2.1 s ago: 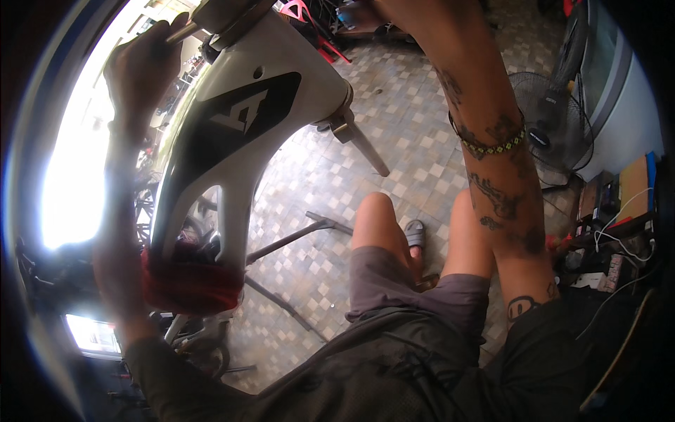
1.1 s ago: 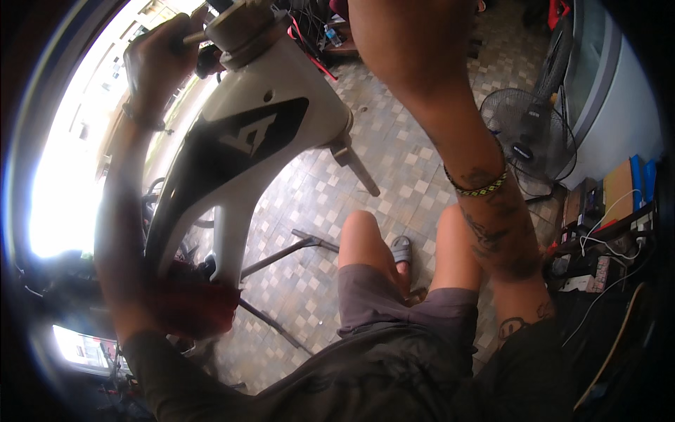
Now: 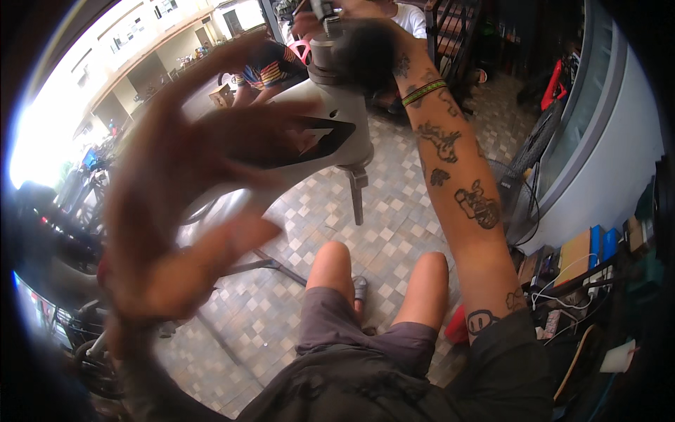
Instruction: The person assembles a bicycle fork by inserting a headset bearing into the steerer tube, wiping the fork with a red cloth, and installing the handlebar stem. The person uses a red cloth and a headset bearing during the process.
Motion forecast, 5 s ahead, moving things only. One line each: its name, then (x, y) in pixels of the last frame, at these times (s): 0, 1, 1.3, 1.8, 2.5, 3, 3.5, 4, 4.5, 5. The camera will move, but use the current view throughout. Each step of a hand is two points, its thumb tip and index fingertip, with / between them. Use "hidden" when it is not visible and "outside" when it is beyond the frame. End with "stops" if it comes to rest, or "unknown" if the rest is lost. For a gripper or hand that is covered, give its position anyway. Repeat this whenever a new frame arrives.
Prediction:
red cloth: (159, 281) (159, 281) (159, 281) (159, 281) (159, 281) (159, 281) (148, 270) (266, 178) (296, 162) (310, 156)
round slotted metal press plate: (356, 169) (371, 174) (370, 206) (373, 217) (375, 215) (363, 219) stops
left hand: (270, 215)/(263, 93) (399, 176)/(378, 160) (391, 211)/(374, 197) (394, 232)/(372, 209) (388, 223)/(369, 209) (365, 278)/(355, 251) (117, 209)/(115, 205) (273, 93)/(257, 88) (298, 78)/(288, 86) (307, 74)/(292, 84)
right hand: outside/(310, 9) (353, 56)/(361, 31) (352, 51)/(362, 27) (427, 129)/(440, 96) (403, 205)/(402, 187) (409, 213)/(405, 201) (171, 299)/(175, 281) (325, 134)/(311, 137) (368, 113)/(363, 133) (395, 132)/(387, 144)

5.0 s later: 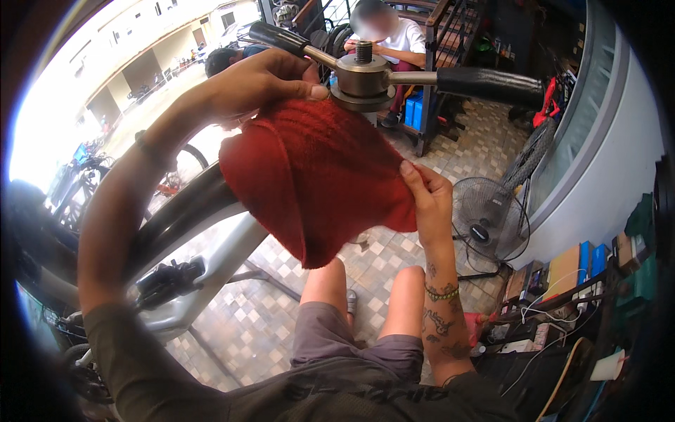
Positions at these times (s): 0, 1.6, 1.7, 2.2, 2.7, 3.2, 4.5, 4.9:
red cloth: (314, 177) (132, 297) (137, 304) hidden hidden hidden (140, 301) (140, 301)
beige rag with blue trim: hidden hidden hidden hidden hidden hidden (303, 117) (370, 157)
left hand: (318, 93)/(301, 101) (111, 186)/(102, 160) (259, 282)/(267, 251) (420, 332)/(433, 331) (419, 319)/(429, 316) (412, 313)/(423, 311) (354, 312)/(363, 303) (344, 312)/(352, 304)
right hand: (403, 158)/(393, 169) (402, 273)/(397, 272) (429, 281)/(424, 280) unknown

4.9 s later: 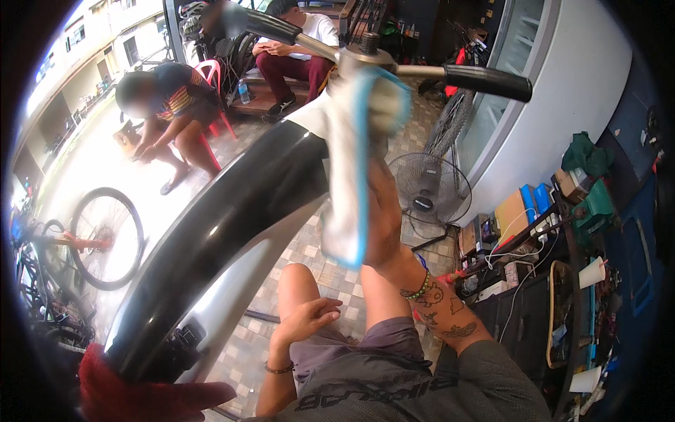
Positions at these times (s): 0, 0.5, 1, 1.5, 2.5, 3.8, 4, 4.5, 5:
beige rag with blue trim: (356, 153) (241, 153) (265, 177) (359, 135) (401, 245) (312, 173) (310, 145) (350, 151) (318, 93)
left hand: (337, 315)/(340, 304) (340, 316)/(340, 301) (335, 318)/(337, 308) (336, 322)/(337, 312) (357, 265)/(365, 251) (286, 306)/(291, 303) (291, 302)/(296, 299) (288, 304)/(294, 302) (287, 306)/(292, 303)
right hand: (334, 208)/(350, 160) (193, 227)/(227, 190) (262, 234)/(244, 170) (344, 132)/(332, 111) (441, 238)/(415, 210) (238, 250)/(284, 143) (225, 173)/(244, 147) (341, 172)/(344, 120) (373, 146)/(349, 104)

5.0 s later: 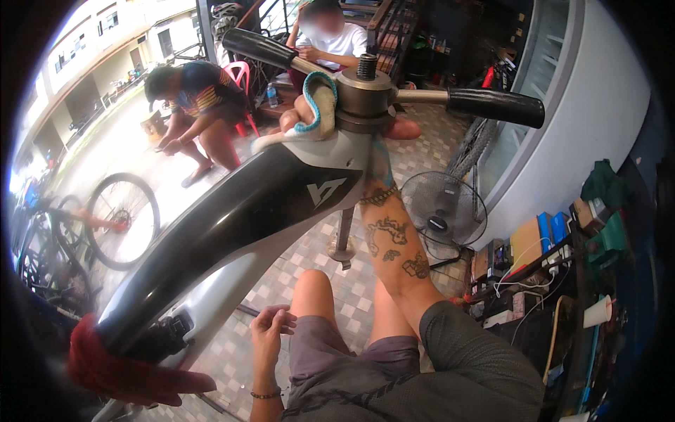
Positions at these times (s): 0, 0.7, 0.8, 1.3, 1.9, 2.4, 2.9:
beige rag with blue trim: (319, 108) (298, 157) (256, 172) (263, 146) (155, 273) hidden hidden
round slotted metal press plate: (341, 251) (341, 251) (341, 251) (341, 251) (341, 251) (367, 229) (369, 284)
left hand: (282, 311)/(288, 308) (295, 311)/(302, 309) (297, 312)/(303, 309) (300, 312)/(306, 311) (330, 298)/(329, 296) (317, 259)/(301, 244) (329, 262)/(319, 256)
right hand: (366, 164)/(355, 119) (239, 257)/(261, 154) (191, 302)/(187, 198) (166, 233)/(192, 215) (315, 306)/(314, 302) (368, 240)/(374, 232) (404, 339)/(409, 337)

